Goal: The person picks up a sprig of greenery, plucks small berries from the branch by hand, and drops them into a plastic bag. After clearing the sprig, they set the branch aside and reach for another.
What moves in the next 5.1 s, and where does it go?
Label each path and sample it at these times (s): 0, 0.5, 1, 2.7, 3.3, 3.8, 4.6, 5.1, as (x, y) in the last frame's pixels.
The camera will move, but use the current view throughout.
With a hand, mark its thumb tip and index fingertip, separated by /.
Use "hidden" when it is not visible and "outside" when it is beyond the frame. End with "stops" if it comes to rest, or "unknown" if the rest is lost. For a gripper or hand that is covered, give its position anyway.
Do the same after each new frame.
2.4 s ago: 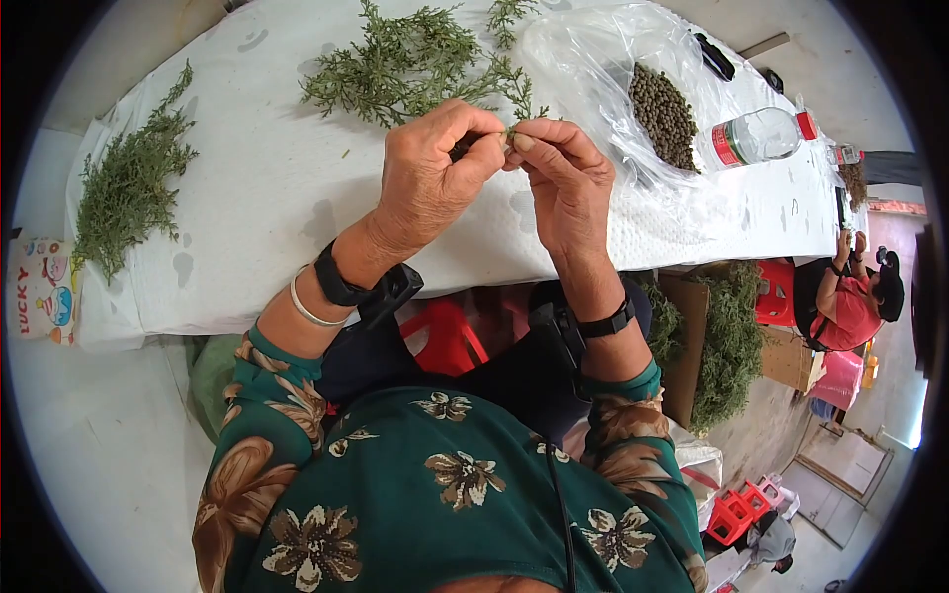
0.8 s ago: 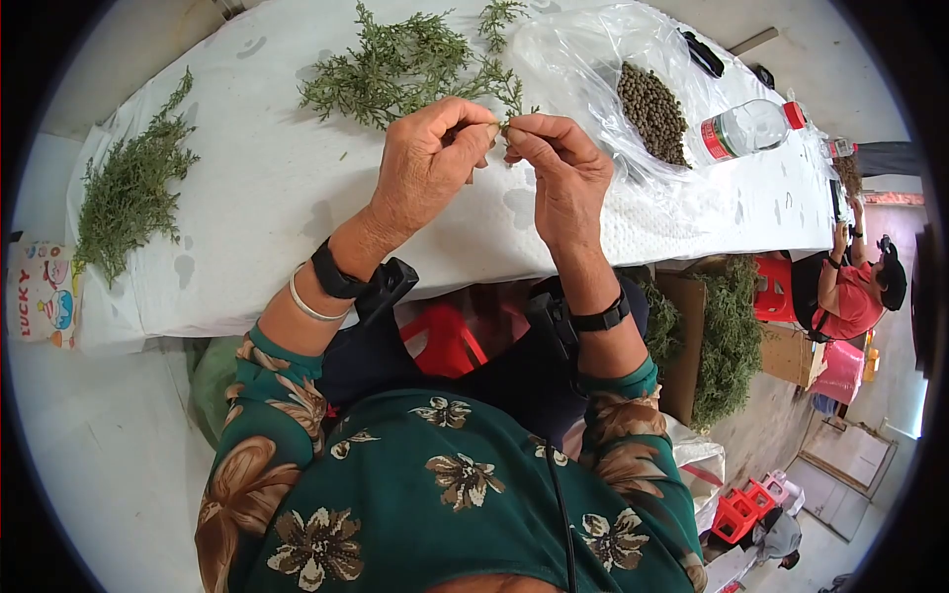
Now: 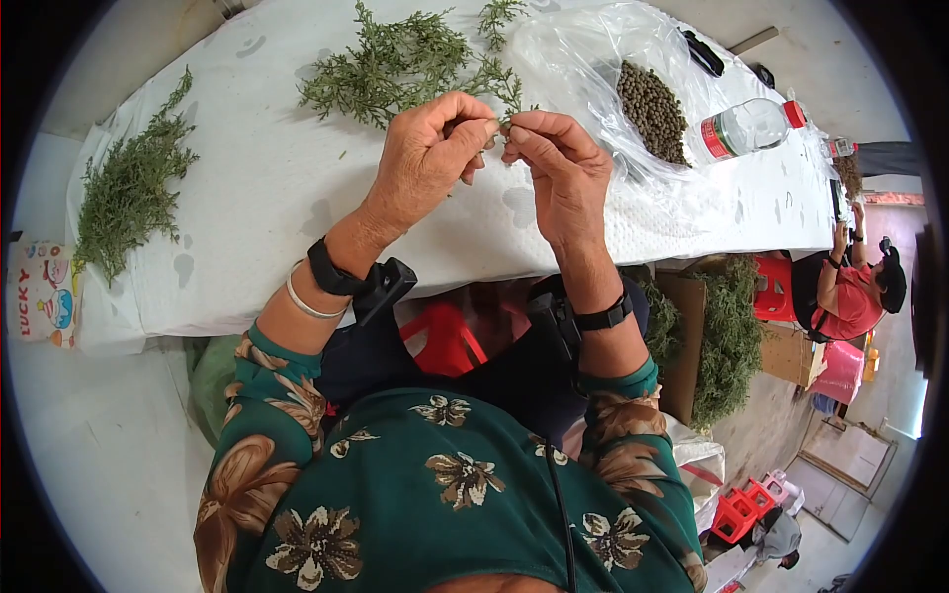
green cypress sprig: (489, 139) (487, 147) (463, 170) (459, 174) (459, 176) (456, 178) (451, 180) (447, 173)

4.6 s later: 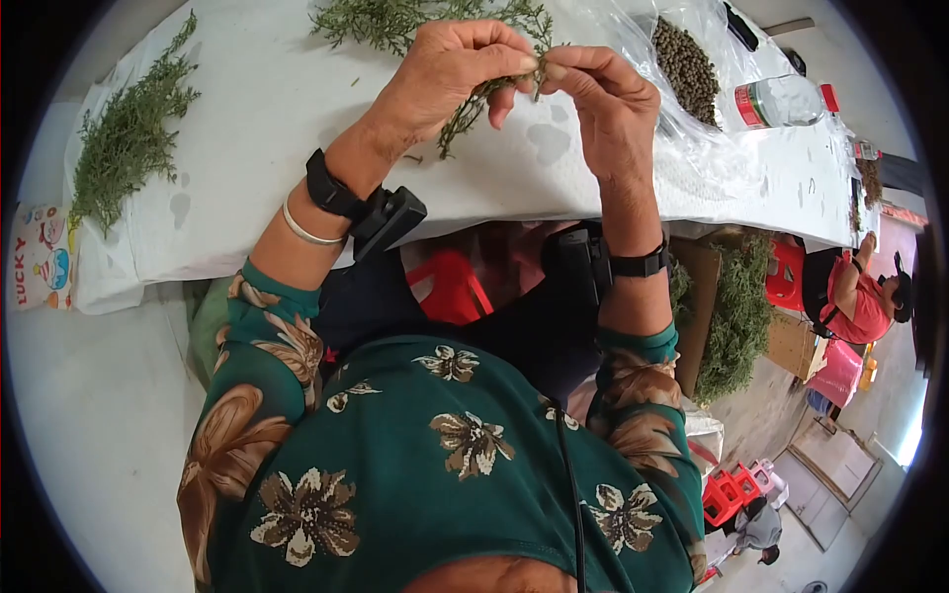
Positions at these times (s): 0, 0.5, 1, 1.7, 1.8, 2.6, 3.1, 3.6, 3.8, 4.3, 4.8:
green cypress sprig: (476, 104) (472, 95) (474, 94) (471, 96) (471, 98) (335, 74) (99, 141) hidden hidden hidden hidden
green cypress sprig: (529, 21) (529, 21) (529, 21) (529, 21) (529, 21) (529, 21) (529, 21) (529, 21) (529, 21) (629, 79) (599, 102)
left hand: (524, 57)/(533, 66) (516, 42)/(526, 48) (515, 44)/(524, 48) (516, 44)/(519, 53) (517, 45)/(520, 55) outside (73, 110)/(80, 113) (324, 30)/(343, 21) (496, 32)/(503, 30) (575, 37)/(572, 31) (597, 44)/(602, 40)

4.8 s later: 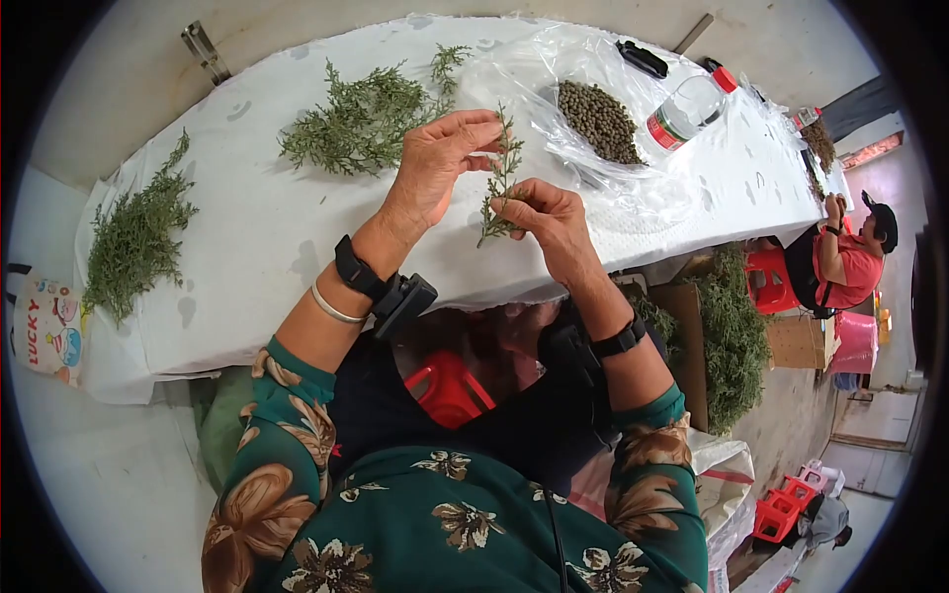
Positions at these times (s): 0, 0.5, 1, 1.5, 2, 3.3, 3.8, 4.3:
green cypress sprig: (501, 176) (478, 194) (490, 204) (489, 201) (476, 191) (467, 195) stops
small brown-green berry: hidden hidden hidden hidden hidden (544, 160) (533, 156) (514, 156)
left hand: (490, 129)/(499, 122) (483, 137)/(494, 134) (495, 156)/(508, 150) (497, 156)/(504, 153) (482, 143)/(489, 140) (493, 147)/(504, 150) (497, 149)/(505, 153) (490, 148)/(498, 149)
right hand: (499, 205)/(500, 208) (474, 221)/(479, 223) (482, 232)/(488, 234) (481, 232)/(485, 233) (620, 125)/(617, 115) (561, 159)/(554, 146) (549, 160)/(538, 145) (532, 158)/(520, 148)

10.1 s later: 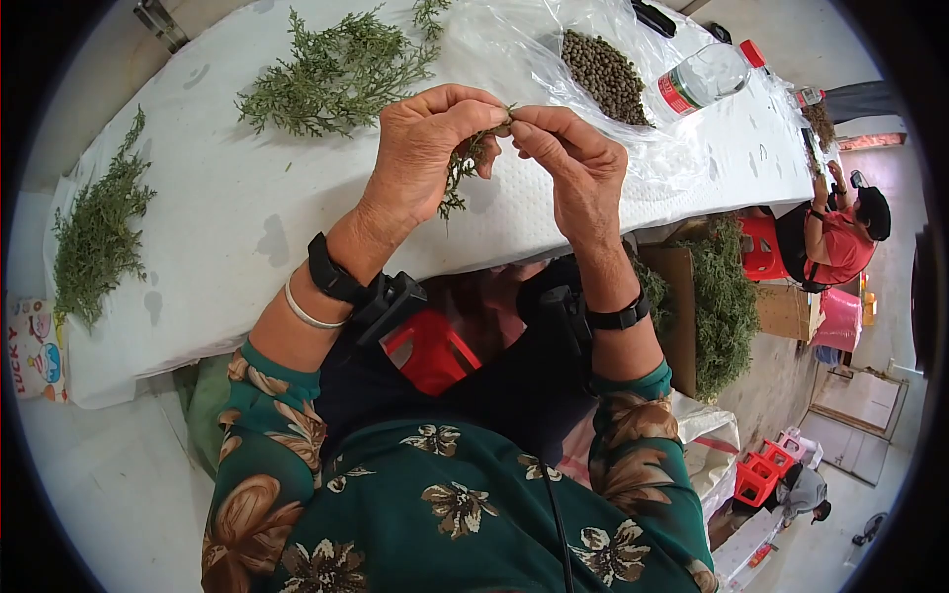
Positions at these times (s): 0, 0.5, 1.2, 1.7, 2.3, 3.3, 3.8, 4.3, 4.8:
green cypress sprig: (464, 157) (462, 157) (466, 159) (466, 158) (472, 161) (483, 165) stops
left hand: (492, 106)/(501, 108) (492, 109)/(502, 110) (498, 108)/(505, 111) (492, 104)/(501, 105) (500, 110)/(504, 110) (500, 119)/(504, 115) (501, 121)/(505, 117) stops

